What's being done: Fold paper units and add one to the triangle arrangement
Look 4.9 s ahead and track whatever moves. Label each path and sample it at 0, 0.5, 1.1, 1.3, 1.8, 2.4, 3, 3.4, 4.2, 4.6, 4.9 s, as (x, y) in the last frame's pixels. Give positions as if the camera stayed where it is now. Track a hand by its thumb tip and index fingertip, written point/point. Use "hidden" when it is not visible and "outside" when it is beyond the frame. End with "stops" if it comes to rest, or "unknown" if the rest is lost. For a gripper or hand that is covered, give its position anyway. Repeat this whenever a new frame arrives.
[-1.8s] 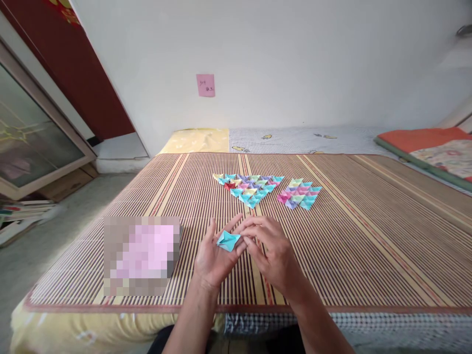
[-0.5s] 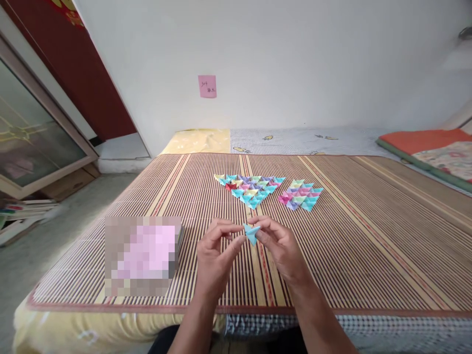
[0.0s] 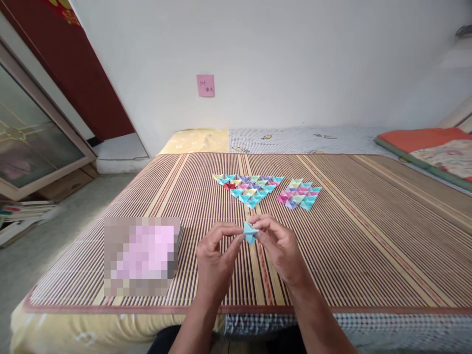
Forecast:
light blue folded paper unit: (250, 232) (249, 231) (249, 231) (249, 232) (251, 230) (236, 238) (234, 238) (233, 238) (299, 212) (300, 208) (299, 208)
left hand: (244, 233)/(245, 233) (243, 233)/(243, 234) (243, 233)/(243, 233) (245, 232)/(244, 234) (246, 233)/(241, 224) (232, 226)/(245, 217) (232, 226)/(247, 215) (232, 228)/(242, 216) (230, 234)/(237, 226) (234, 235)/(240, 227) (235, 236)/(240, 227)
right hand: (255, 229)/(252, 233) (258, 228)/(254, 232) (254, 233)/(247, 236) (255, 232)/(246, 235) (256, 230)/(249, 231) (250, 236)/(242, 230) (243, 239)/(234, 239) (243, 237)/(234, 235) (304, 213)/(298, 213) (302, 206)/(303, 206) (302, 207)/(300, 208)

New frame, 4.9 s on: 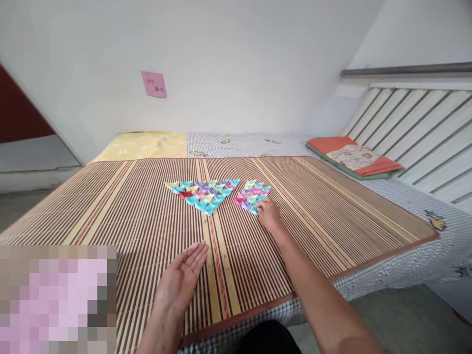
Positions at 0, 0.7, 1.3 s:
right hand: (257, 208)/(256, 209) (269, 207)/(266, 207) (262, 206)/(260, 205)

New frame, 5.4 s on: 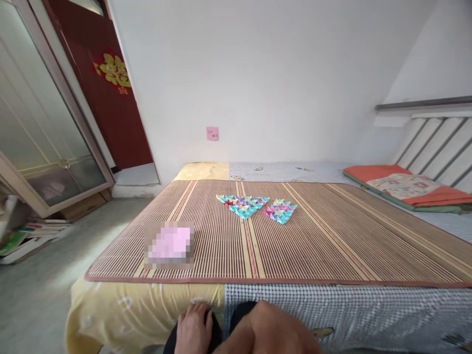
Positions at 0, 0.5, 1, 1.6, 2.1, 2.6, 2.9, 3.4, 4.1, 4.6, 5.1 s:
pink square paper sheet: (171, 243) (171, 243) (171, 243) (171, 243) (171, 242) (172, 242) (174, 241) (212, 319) (226, 345) (241, 325) outside

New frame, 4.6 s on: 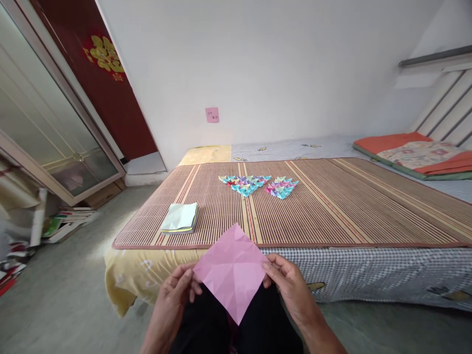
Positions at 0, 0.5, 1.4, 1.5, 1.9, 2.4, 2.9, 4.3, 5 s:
pink square paper sheet: (235, 271) (217, 296) (218, 276) (221, 274) (218, 275) (240, 282) (243, 281) (234, 266) (233, 278)
left hand: (195, 268)/(199, 271) (224, 300)/(218, 288) (202, 272)/(207, 298) (193, 268)/(200, 286) (225, 273)/(222, 293) (236, 279)/(230, 306) (243, 276)/(237, 296) (225, 267)/(227, 273) (236, 269)/(237, 264)
right hand: (261, 261)/(260, 270) (247, 282)/(248, 297) (236, 288)/(246, 301) (239, 285)/(249, 298) (234, 290)/(241, 299) (241, 270)/(250, 283) (246, 267)/(257, 285) (250, 251)/(248, 262) (240, 254)/(245, 269)

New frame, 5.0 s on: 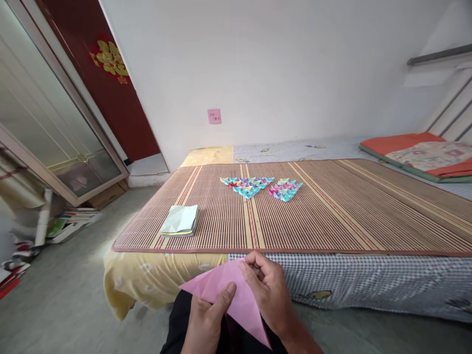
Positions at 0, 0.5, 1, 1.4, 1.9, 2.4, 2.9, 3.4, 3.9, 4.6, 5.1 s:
pink square paper sheet: (232, 292) (236, 293) (237, 293) (235, 290) (210, 272) (222, 280) (232, 298) (232, 296) (224, 286) (223, 281) (221, 284)
left hand: (236, 278)/(238, 272) (239, 289)/(230, 319) (241, 283)/(240, 299) (237, 284)/(228, 312) (215, 268)/(209, 289) (224, 275)/(219, 295) (210, 272)/(201, 310) (225, 285)/(224, 304) (221, 277)/(218, 295) (228, 286)/(228, 293) (229, 290)/(225, 300)
right hand: (241, 261)/(246, 278) (243, 262)/(249, 279) (244, 264)/(250, 280) (244, 259)/(248, 275) (231, 297)/(235, 323) (240, 280)/(237, 291) (236, 285)/(232, 296) (234, 282)/(236, 295) (241, 304)/(230, 297) (240, 285)/(251, 307) (239, 285)/(247, 300)

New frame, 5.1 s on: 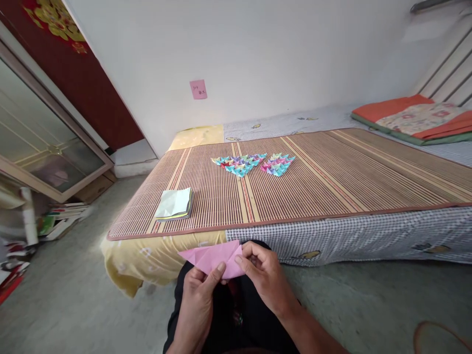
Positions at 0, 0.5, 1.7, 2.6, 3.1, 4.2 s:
pink square paper sheet: (218, 259) (219, 262) (220, 266) (218, 263) (234, 281) (234, 294)
left hand: (226, 263)/(223, 271) (226, 265)/(224, 272) (226, 267)/(224, 280) (229, 265)/(229, 287) (235, 271)/(231, 250) (243, 273)/(237, 280)
right hand: (235, 257)/(243, 269) (237, 256)/(242, 264) (238, 255)/(240, 244) (229, 266)/(235, 273) (239, 277)/(253, 286) (240, 291)/(255, 293)

